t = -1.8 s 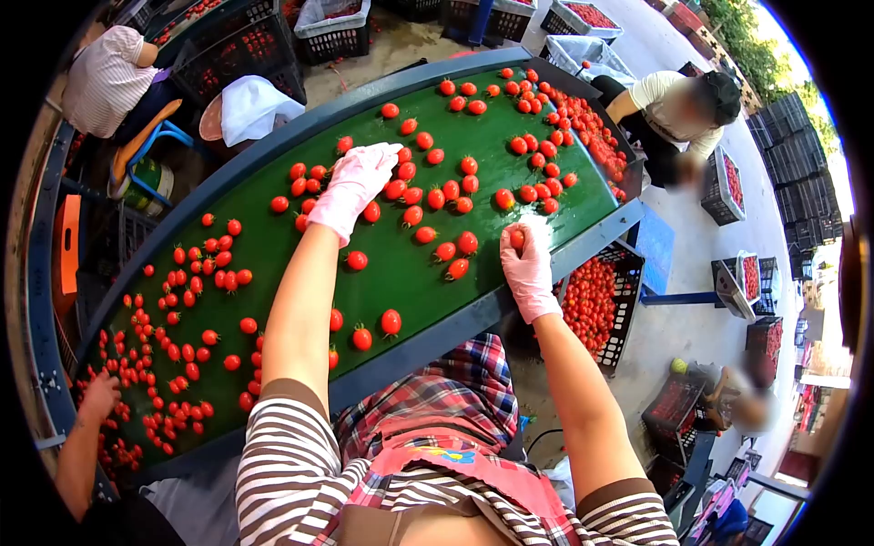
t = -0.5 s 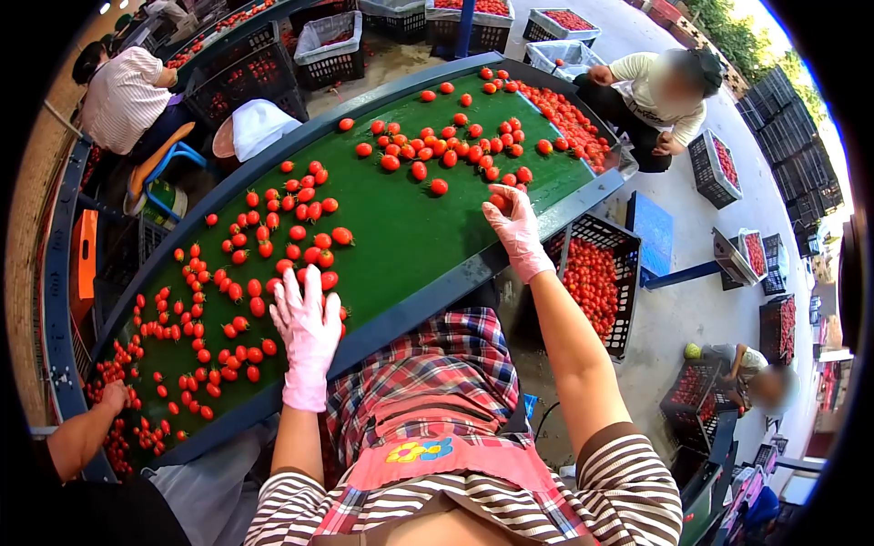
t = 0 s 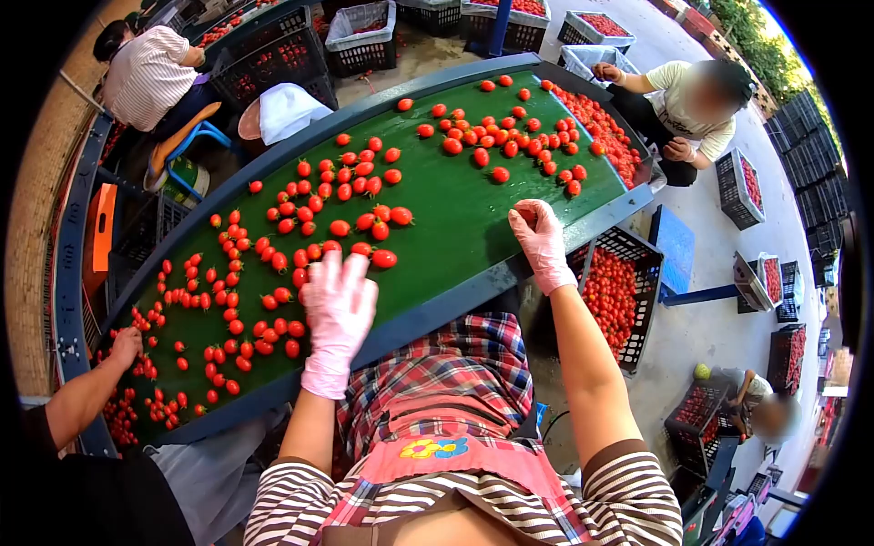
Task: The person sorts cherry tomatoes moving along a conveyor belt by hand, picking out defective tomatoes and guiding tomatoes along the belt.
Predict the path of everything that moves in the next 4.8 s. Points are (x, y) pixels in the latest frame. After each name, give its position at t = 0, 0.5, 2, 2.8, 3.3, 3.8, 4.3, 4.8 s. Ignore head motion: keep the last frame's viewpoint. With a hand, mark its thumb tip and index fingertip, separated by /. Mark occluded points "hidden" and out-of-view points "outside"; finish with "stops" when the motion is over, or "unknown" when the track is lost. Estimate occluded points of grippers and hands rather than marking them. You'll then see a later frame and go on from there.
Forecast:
left hand: (366, 288)/(356, 258) (386, 180)/(380, 165) (353, 224)/(326, 198) (352, 324)/(330, 282) (355, 160)/(341, 176) (449, 149)/(438, 122) (332, 160)/(322, 147) (429, 185)/(429, 167)
right hand: (510, 215)/(516, 208) (623, 231)/(637, 228) (610, 254)/(620, 246) (448, 247)/(446, 224) (503, 224)/(505, 218) (480, 234)/(482, 227) (478, 232)/(482, 229) (466, 236)/(474, 220)

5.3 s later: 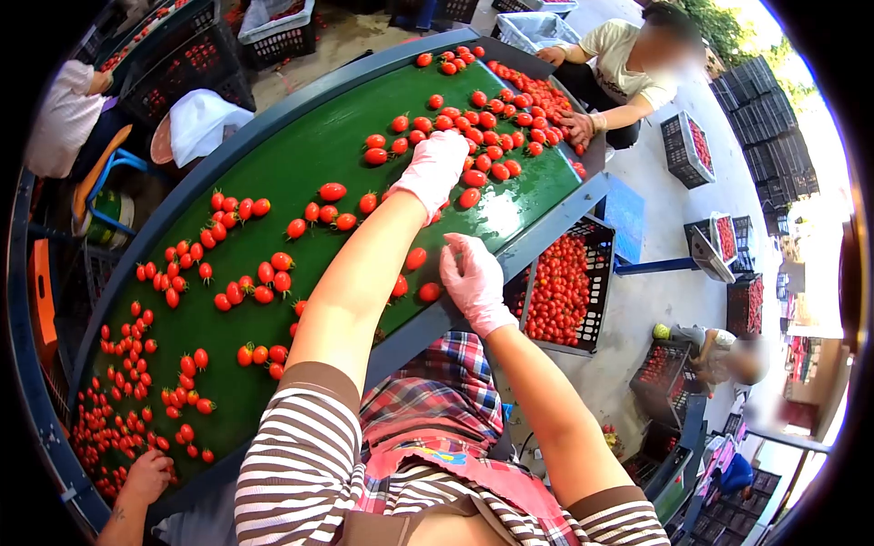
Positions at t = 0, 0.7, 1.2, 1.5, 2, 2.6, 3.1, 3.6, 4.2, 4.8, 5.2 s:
red cherry tomato: hidden (491, 222) (498, 236) (503, 245) (513, 238) hidden hidden hidden hidden hidden hidden
left hand: (475, 147)/(468, 142) (499, 239)/(492, 213) (512, 191)/(516, 166) (437, 212)/(426, 162) (466, 253)/(451, 192) (375, 328)/(339, 282) (402, 351)/(378, 306) (355, 299)/(335, 262) (467, 105)/(462, 82) (410, 165)/(386, 138) (471, 276)/(451, 211)
right hand: (443, 253)/(448, 238) (486, 246)/(501, 218) (494, 240)/(498, 229) (481, 248)/(499, 231) (498, 238)/(512, 221) (615, 282)/(621, 277) (547, 236)/(564, 212) (535, 218)/(545, 199) (526, 210)/(531, 204) (521, 216)/(522, 207) (525, 209)/(527, 200)

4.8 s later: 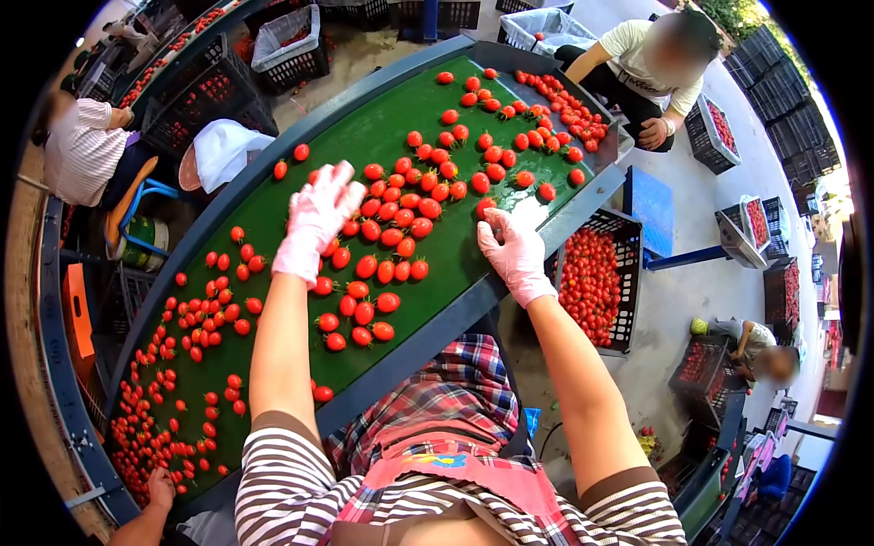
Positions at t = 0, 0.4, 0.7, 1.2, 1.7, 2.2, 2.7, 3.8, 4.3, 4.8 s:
left hand: (364, 191)/(347, 167) (428, 292)/(401, 231) (364, 323)/(313, 275) (262, 350)/(229, 337) (376, 237)/(377, 212) (368, 198)/(358, 169) (285, 247)/(267, 229) (280, 321)/(245, 311) (331, 192)/(303, 172) (273, 250)/(265, 227)
right hand: (480, 227)/(485, 217) (487, 219)/(493, 209) (440, 258)/(452, 214) (482, 241)/(493, 243) (482, 257)/(490, 258) (470, 267)/(474, 256) (467, 267)/(473, 246) (470, 256)/(474, 242) (463, 288)/(470, 284) (446, 296)/(454, 293)

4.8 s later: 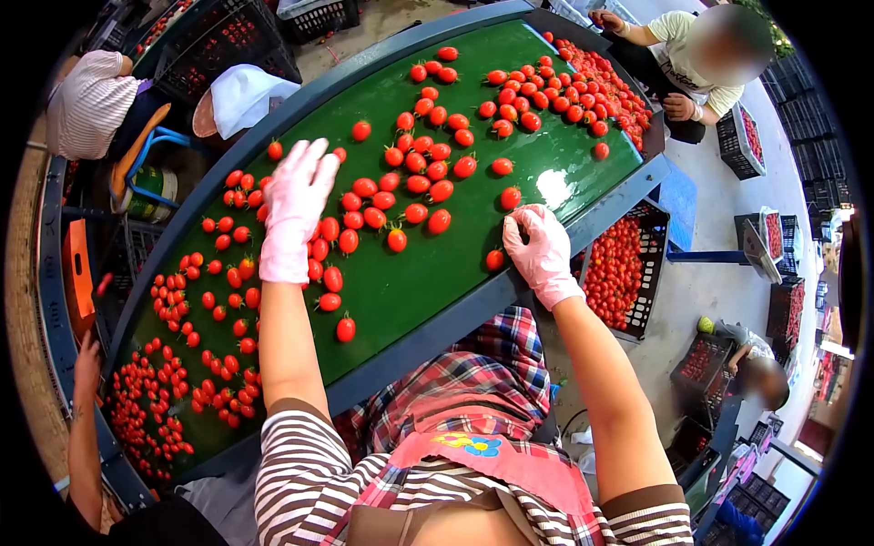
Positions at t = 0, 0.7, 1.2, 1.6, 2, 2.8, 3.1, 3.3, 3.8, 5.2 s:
left hand: (332, 161)/(323, 141) (336, 275)/(292, 246) (322, 172)/(302, 149) (429, 152)/(408, 112) (370, 184)/(353, 149) (373, 280)/(344, 238) (288, 199)/(269, 180) (320, 138)/(305, 123) (380, 167)/(376, 153) (393, 301)/(393, 264)
right hand: (507, 222)/(514, 221) (515, 195)/(517, 190) (482, 218)/(487, 202) (462, 247)/(468, 237) (453, 240)/(458, 233) (471, 213)/(475, 209) (467, 221)/(471, 210) (464, 231)/(468, 212) (452, 243)/(460, 215) (460, 204)/(464, 181)

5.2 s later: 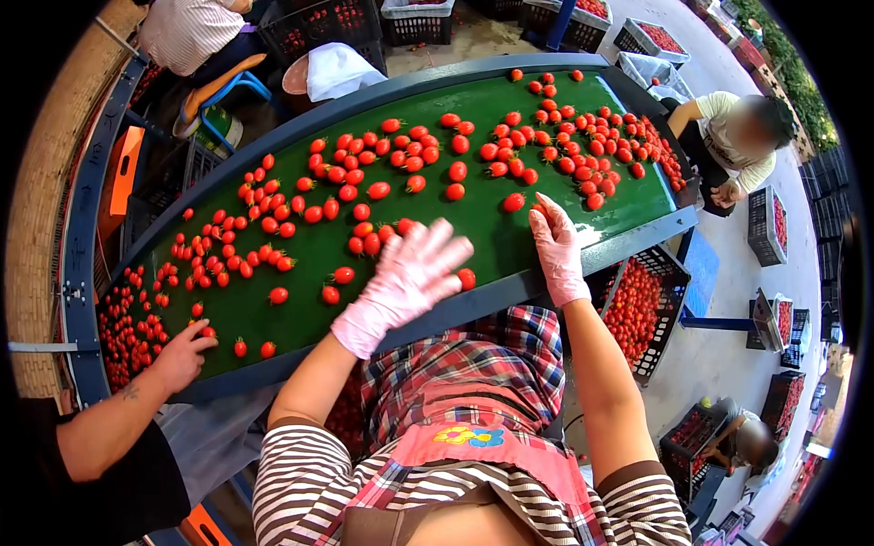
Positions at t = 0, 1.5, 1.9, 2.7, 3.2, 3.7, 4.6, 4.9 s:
red cherry tomato: (539, 210) (496, 229) (458, 333) hidden hidden hidden hidden hidden
red cherry tomato: hidden hidden hidden hidden hidden hidden (568, 189) (554, 200)
left hand: (452, 282)/(462, 248) (420, 249)/(419, 215) (441, 324)/(438, 281) (376, 102)/(358, 84) (520, 130)/(520, 117) (543, 133)/(547, 126) (572, 197)/(576, 176) (545, 204)/(557, 164)
right hand: (531, 214)/(536, 197) (484, 235)/(496, 209) (465, 292)/(458, 290) (442, 216)/(452, 221) (536, 193)/(541, 194) (563, 199)/(569, 192) (553, 207)/(582, 179) (544, 209)/(559, 188)

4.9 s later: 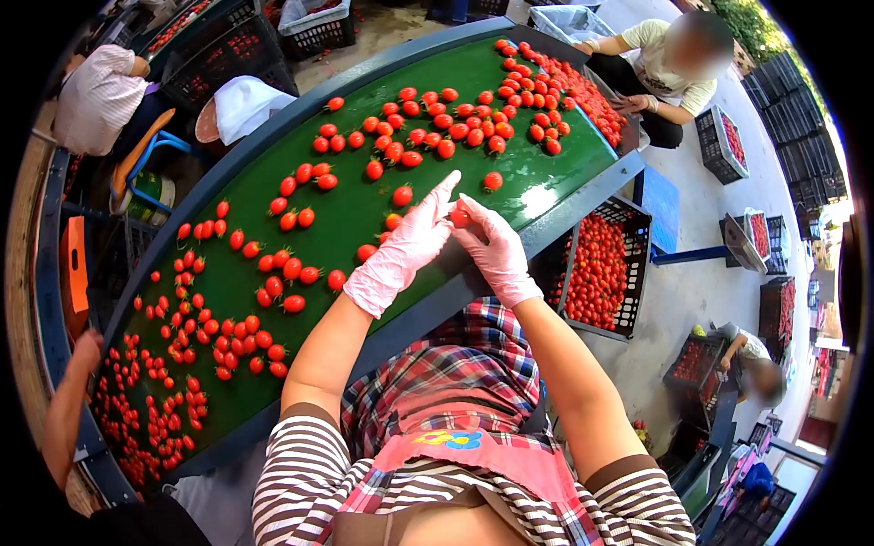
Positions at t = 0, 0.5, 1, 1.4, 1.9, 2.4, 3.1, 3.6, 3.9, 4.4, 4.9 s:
left hand: (449, 225)/(454, 173) (390, 164)/(387, 138) (361, 149)/(346, 125) (394, 231)/(381, 185) (352, 273)/(326, 228) (344, 337)/(329, 308) (361, 354)/(357, 325) (428, 288)/(417, 253) (332, 296)/(304, 264) (377, 191)/(373, 166) (354, 151)/(354, 131)
right hand: (451, 231)/(463, 200) (446, 242)/(459, 204) (439, 244)/(447, 214) (438, 242)/(449, 211) (436, 238)/(442, 227) (568, 157)/(581, 137) (636, 227)/(658, 223) (490, 221)/(494, 223) (491, 226)/(506, 218) (490, 245)/(499, 249) (461, 260)/(468, 259)

